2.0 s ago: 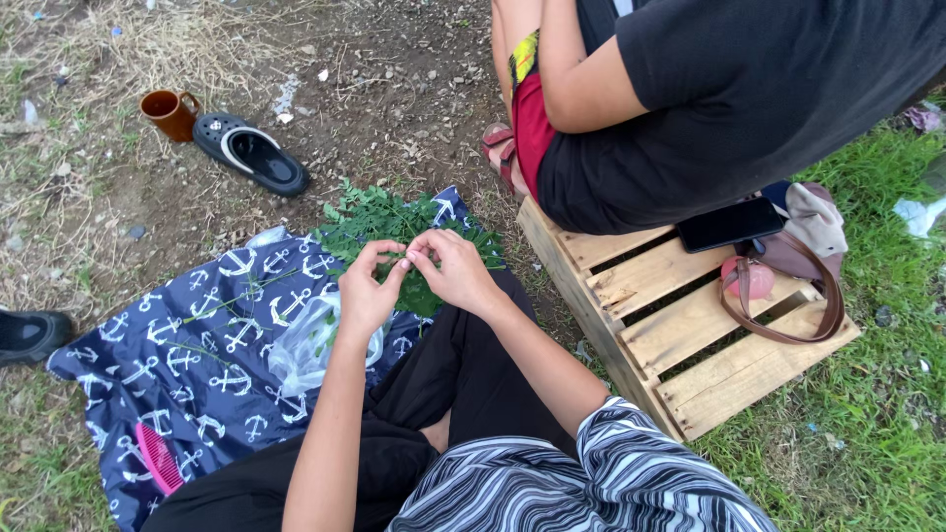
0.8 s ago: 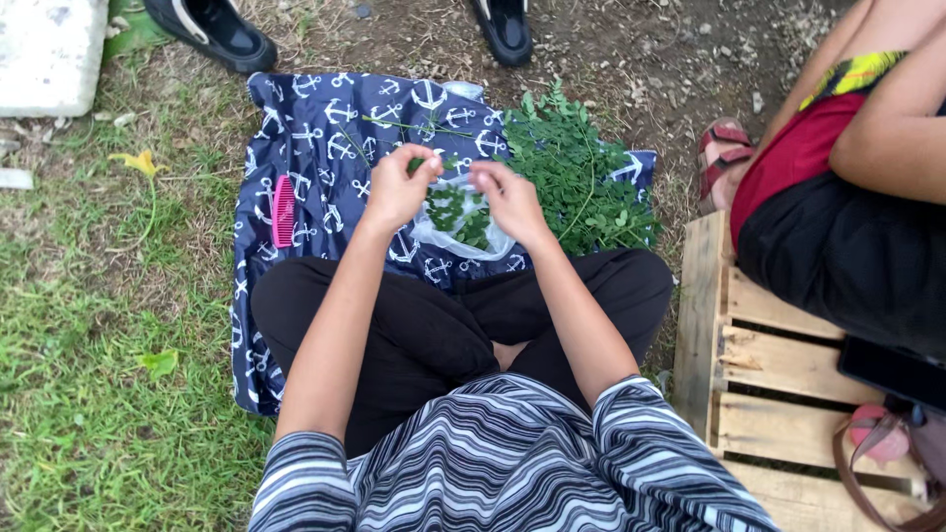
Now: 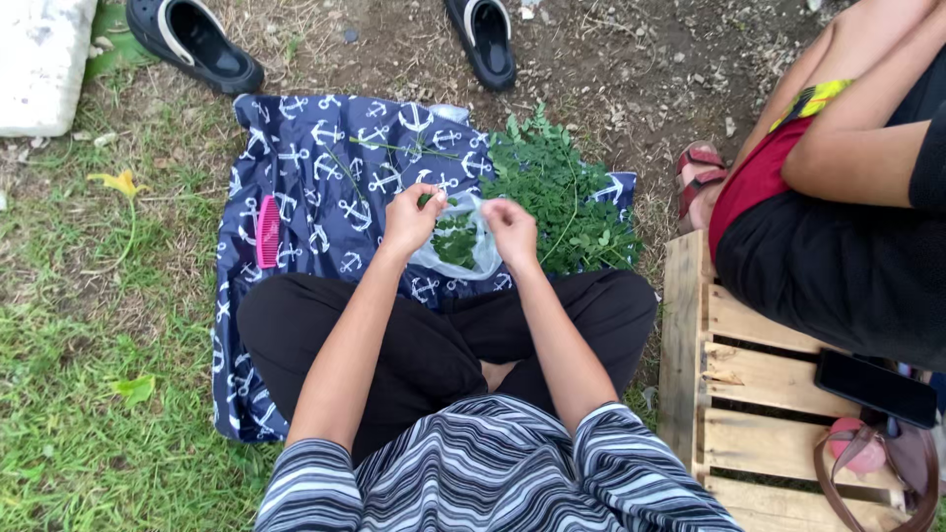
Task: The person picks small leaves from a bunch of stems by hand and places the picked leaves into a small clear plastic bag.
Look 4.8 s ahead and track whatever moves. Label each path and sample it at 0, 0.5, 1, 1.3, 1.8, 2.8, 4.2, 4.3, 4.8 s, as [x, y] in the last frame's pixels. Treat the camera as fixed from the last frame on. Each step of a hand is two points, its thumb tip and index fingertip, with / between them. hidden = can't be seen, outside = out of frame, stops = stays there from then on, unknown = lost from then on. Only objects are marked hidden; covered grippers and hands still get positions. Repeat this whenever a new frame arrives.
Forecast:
small green leafy sprig: [443, 204] [446, 205] [464, 204] [475, 202] [479, 191] [468, 206] [469, 213] [472, 214] [477, 210]
left hand: [440, 196]/[439, 198] [448, 198]/[444, 197] [465, 197]/[466, 192] [470, 198]/[473, 195] [467, 191]/[470, 190] [448, 206]/[449, 206] [471, 228]/[461, 205] [478, 216]/[474, 206] [472, 205]/[469, 199]
right hand: [492, 203]/[490, 202] [467, 214]/[467, 215] [467, 208]/[473, 189] [482, 201]/[483, 189] [502, 181]/[501, 180] [485, 200]/[486, 200] [485, 201]/[488, 202] [483, 205]/[485, 206] [492, 195]/[495, 193]

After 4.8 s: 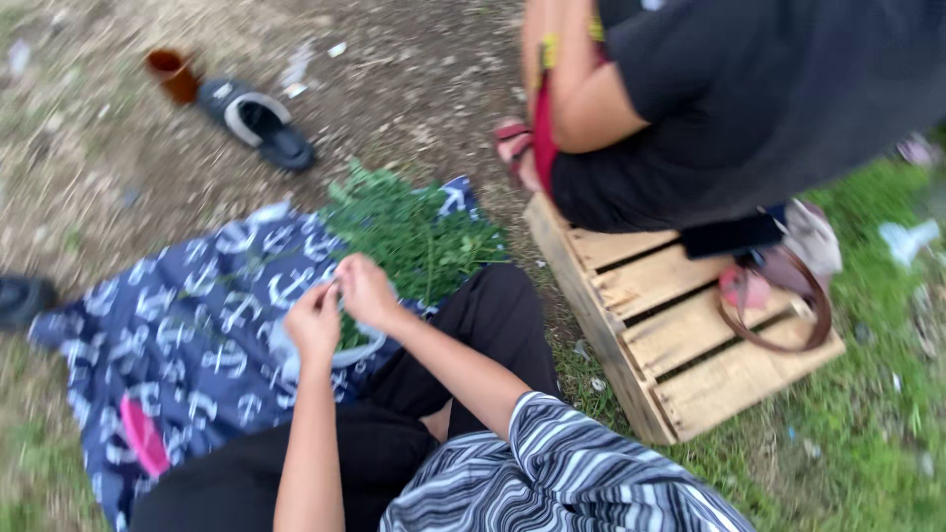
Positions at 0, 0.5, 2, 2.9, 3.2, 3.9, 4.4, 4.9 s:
small green leafy sprig: [338, 291] [334, 316] [337, 317] [322, 306] [331, 309] [322, 319] [324, 302] [328, 303]
left hand: [333, 289]/[328, 284] [336, 326]/[315, 330] [339, 322]/[324, 311] [287, 300]/[287, 302] [278, 309]/[282, 313] [310, 306]/[314, 306] [308, 297]/[308, 294] [297, 293]/[301, 295]
right hand: [343, 272]/[345, 268] [344, 271]/[343, 272] [368, 273]/[373, 259] [332, 309]/[340, 297] [351, 304]/[355, 295] [333, 310]/[330, 296] [332, 293]/[331, 285] [360, 302]/[349, 290]

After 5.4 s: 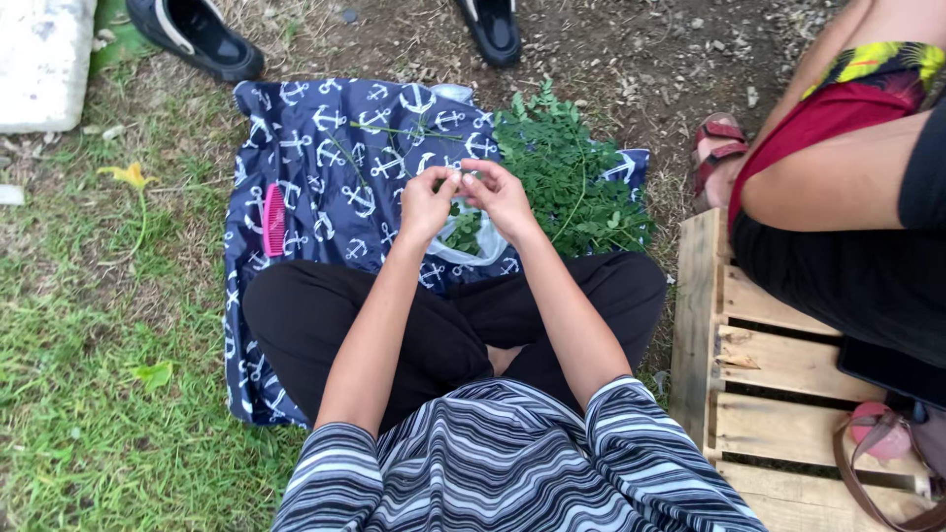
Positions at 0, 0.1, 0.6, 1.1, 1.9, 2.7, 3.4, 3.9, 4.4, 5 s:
small green leafy sprig: [458, 180] [459, 185] [457, 181] [464, 196] [468, 205] [500, 198] [459, 222] [442, 213] [447, 223] [453, 231]
left hand: [455, 174]/[454, 174] [455, 177]/[454, 178] [442, 176]/[444, 177] [462, 186]/[459, 186] [466, 185]/[461, 184] [508, 206]/[496, 187] [460, 218]/[456, 213] [432, 203]/[439, 203] [449, 211]/[451, 210] [448, 233]/[441, 223]
right hand: [469, 180]/[466, 165] [466, 179]/[463, 175] [488, 180]/[486, 178] [475, 186]/[474, 175] [472, 217]/[475, 194] [509, 202]/[511, 198] [469, 215]/[472, 212] [455, 211]/[455, 201] [458, 212]/[459, 213] [467, 226]/[467, 222]

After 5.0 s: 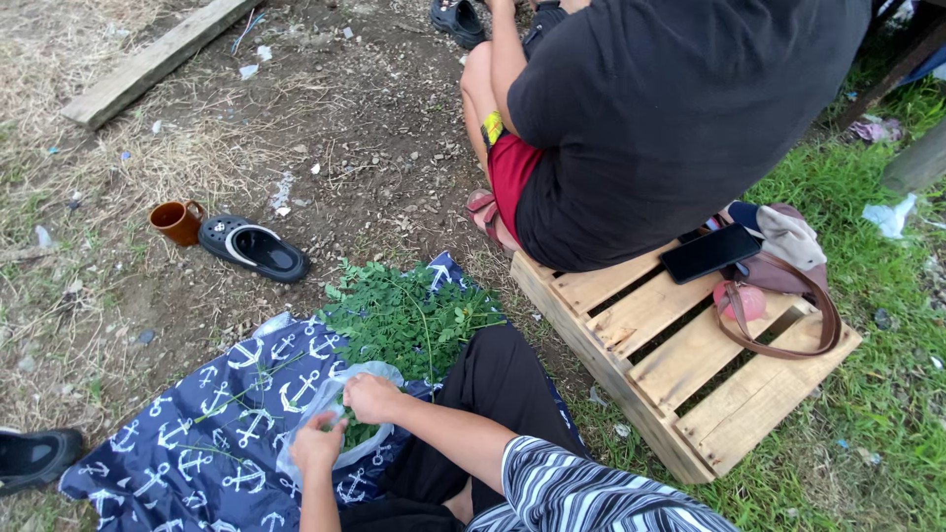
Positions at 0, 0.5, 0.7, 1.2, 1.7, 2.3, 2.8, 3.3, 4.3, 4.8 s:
small green leafy sprig: [346, 415] [342, 414] [338, 405] [334, 407] [359, 379] [323, 384] [319, 399] [315, 403] [311, 410] [307, 408]
left hand: [344, 420]/[334, 416] [337, 406]/[332, 411] [337, 403]/[335, 413] [332, 415]/[321, 425] [212, 462]/[181, 462] [314, 387]/[312, 385] [295, 396]/[298, 396] [302, 394]/[305, 394] [280, 410]/[281, 410] [270, 411]/[269, 410]
right hand: [352, 403]/[350, 400] [342, 405]/[340, 404] [338, 396]/[339, 397] [339, 393]/[339, 391] [337, 363]/[333, 374] [321, 366]/[315, 368] [332, 388]/[333, 385] [311, 396]/[319, 388] [322, 389]/[324, 387] [327, 385]/[331, 383]

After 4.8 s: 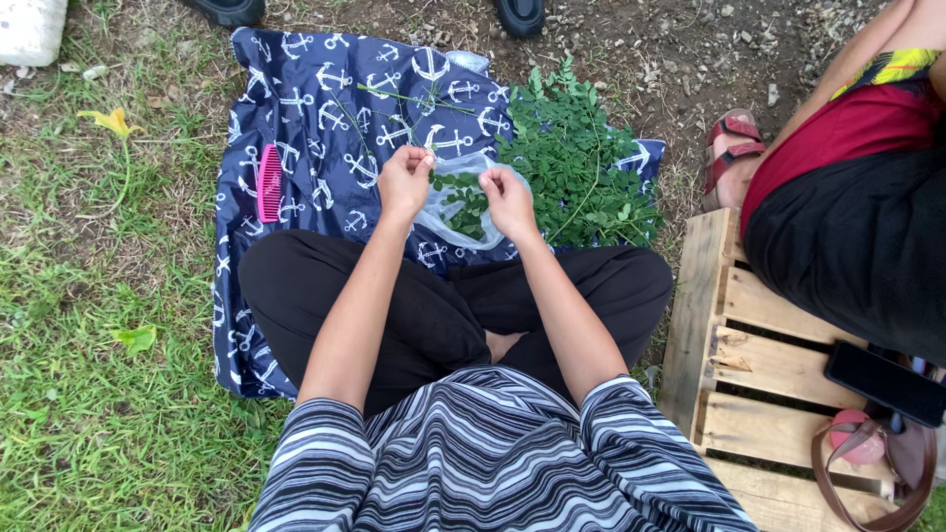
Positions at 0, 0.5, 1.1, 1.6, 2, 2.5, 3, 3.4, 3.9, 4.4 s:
small green leafy sprig: [455, 182] [450, 178] [459, 179] [444, 168] [442, 170] [451, 175] [452, 179] [453, 172] [455, 173] [362, 108]
left hand: [432, 156]/[431, 155] [433, 155]/[431, 155] [440, 158]/[439, 158] [421, 151]/[420, 151] [422, 151]/[419, 149] [439, 158]/[438, 159] [443, 161]/[442, 164] [436, 152]/[435, 152] [444, 154]/[443, 151] [367, 98]/[323, 104]
right hand: [483, 178]/[486, 179] [469, 179]/[472, 179] [489, 174]/[486, 163] [474, 191]/[473, 188] [473, 184]/[473, 183] [462, 172]/[461, 168] [459, 181]/[462, 171] [465, 191]/[467, 185] [466, 184]/[463, 181] [514, 180]/[520, 174]

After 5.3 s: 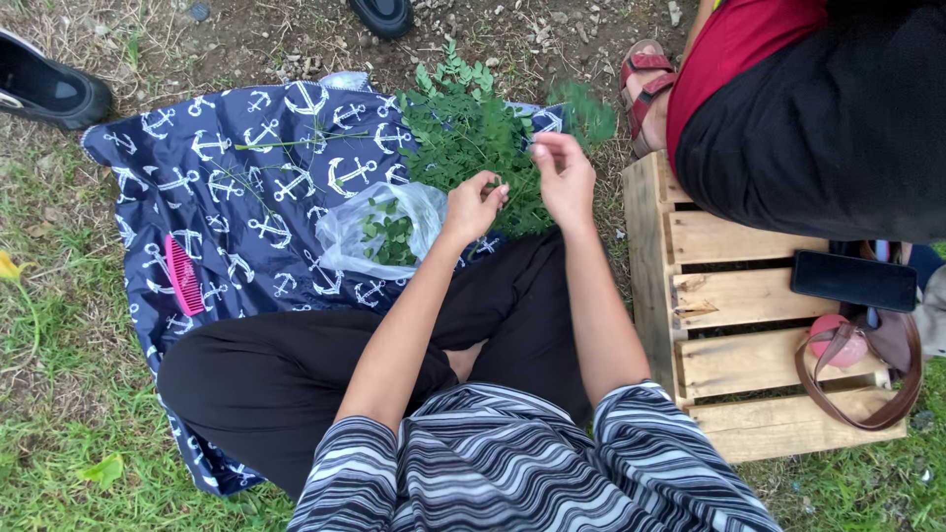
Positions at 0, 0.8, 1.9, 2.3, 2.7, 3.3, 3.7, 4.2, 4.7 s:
large green leafy branch: [517, 151] [519, 156] [496, 159] stops
small green leafy sprig: hidden [511, 221] [484, 218] [384, 233] [342, 227] [389, 233] [374, 254] [360, 256] [357, 252]
left hand: [505, 187]/[502, 186] [500, 202]/[504, 200] [480, 196]/[471, 185] [377, 219]/[377, 214] [328, 234]/[329, 230] [379, 222]/[383, 220] [353, 247]/[351, 247] [342, 237]/[346, 235] [336, 235]/[338, 236]
right hand: [530, 152]/[528, 144] [516, 165]/[536, 156] [497, 204]/[501, 198] [384, 229]/[392, 202] [367, 209]/[357, 203] [385, 222]/[383, 215] [380, 247]/[380, 242] [365, 251]/[369, 245] [376, 251]/[373, 243]

